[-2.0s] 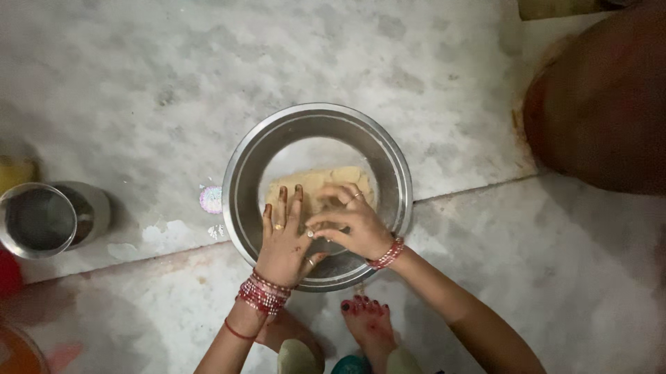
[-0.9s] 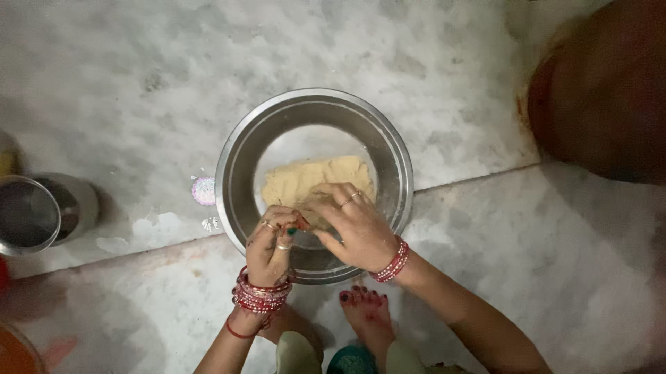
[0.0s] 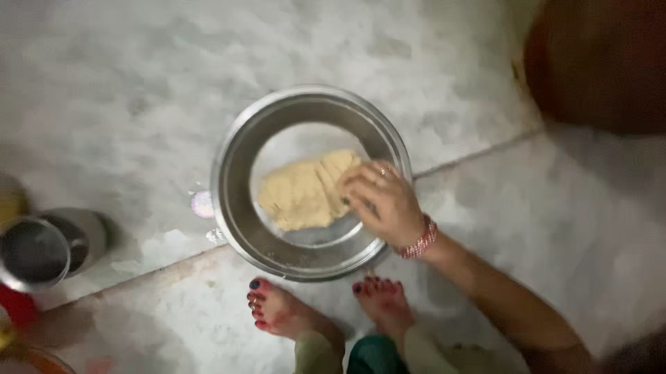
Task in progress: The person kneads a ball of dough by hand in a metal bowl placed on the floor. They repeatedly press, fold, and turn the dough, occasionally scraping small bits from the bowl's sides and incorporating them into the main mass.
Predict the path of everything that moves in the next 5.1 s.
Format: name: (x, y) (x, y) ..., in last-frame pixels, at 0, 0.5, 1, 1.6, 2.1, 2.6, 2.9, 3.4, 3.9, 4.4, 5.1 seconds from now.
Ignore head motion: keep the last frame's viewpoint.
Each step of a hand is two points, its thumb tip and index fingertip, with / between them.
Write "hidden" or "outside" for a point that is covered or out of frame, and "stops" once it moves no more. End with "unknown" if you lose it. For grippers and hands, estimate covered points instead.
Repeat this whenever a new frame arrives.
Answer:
large lump of dough: (308, 190) (308, 190) (308, 190) (312, 182) (314, 176) (313, 167) (322, 204) (297, 176) (286, 181) stops
wide steel bowl: (311, 183) (311, 183) (311, 183) (311, 183) (311, 183) (311, 183) (311, 183) (311, 183) (311, 183) (311, 183) (295, 169)
left hand: (238, 250)/(240, 224) (218, 299)/(186, 275) (248, 286)/(188, 252) (348, 201)/(333, 153) (339, 192)/(323, 144) (332, 181)/(320, 135) (328, 214)/(335, 191) (338, 220)/(333, 163) (326, 167)/(326, 145) (330, 173)/(326, 141) (330, 169)/(315, 136)
right hand: (350, 194)/(349, 195) (352, 187)/(356, 185) (341, 194)/(359, 186) (342, 198)/(338, 146) (330, 172)/(334, 149) (326, 164)/(332, 135) (343, 222)/(340, 178) (339, 178)/(341, 134) (334, 185)/(340, 169) (350, 231)/(352, 165) (324, 126)/(326, 124)

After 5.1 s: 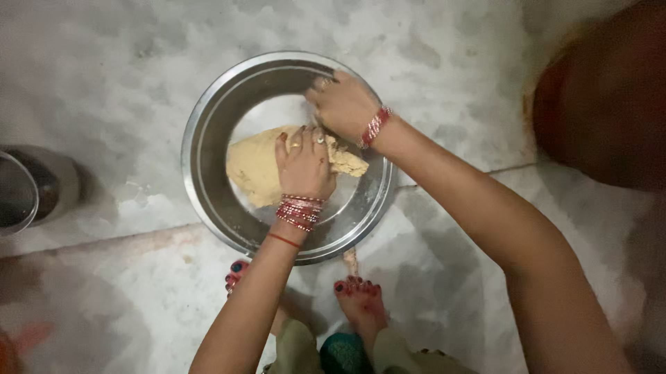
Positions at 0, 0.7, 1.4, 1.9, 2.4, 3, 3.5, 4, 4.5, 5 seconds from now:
large lump of dough: (283, 164) (273, 165) (280, 165) (281, 166) (278, 164) (278, 164) (278, 164) (300, 178) (288, 177) (279, 173)
wide steel bowl: (289, 157) (276, 165) (284, 166) (285, 177) stops
small piece of dough: hidden hidden hidden (368, 163) (363, 138) (377, 158) (354, 159) (353, 163) hidden hidden
left hand: (326, 162)/(317, 127) (330, 163)/(309, 126) (336, 166)/(319, 126) (338, 168)/(321, 128) (334, 164)/(321, 126) (330, 165)/(319, 128) (334, 165)/(319, 126) (256, 118)/(276, 85) (163, 181)/(237, 129) (209, 204)/(260, 149)
right hand: (328, 119)/(329, 117) (296, 251)/(292, 242) (307, 261)/(283, 260) (381, 170)/(370, 168) (368, 161)/(363, 152) (386, 179)/(376, 158) (364, 174)/(361, 149) (353, 181)/(367, 164) (322, 202)/(310, 188) (332, 199)/(332, 191)

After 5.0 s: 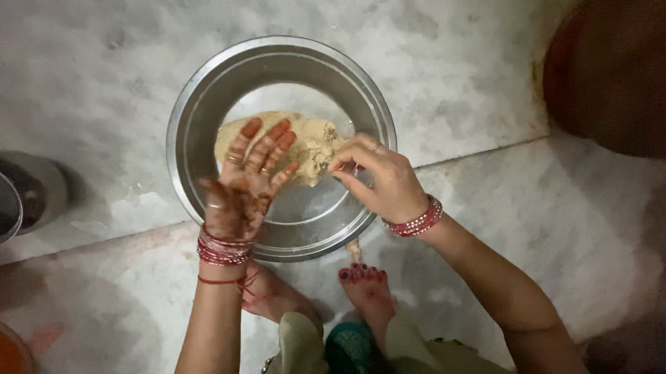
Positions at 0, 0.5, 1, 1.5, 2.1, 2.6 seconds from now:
left hand: (203, 180)/(257, 123) (327, 191)/(309, 162) (315, 203)/(308, 172) (288, 179)/(287, 174) (328, 214)/(328, 192) (306, 193)/(310, 170)
right hand: (336, 174)/(335, 166) (349, 167)/(332, 148) (345, 208)/(337, 211) (334, 226)/(324, 217) (330, 218)/(335, 216) (335, 212)/(326, 207)

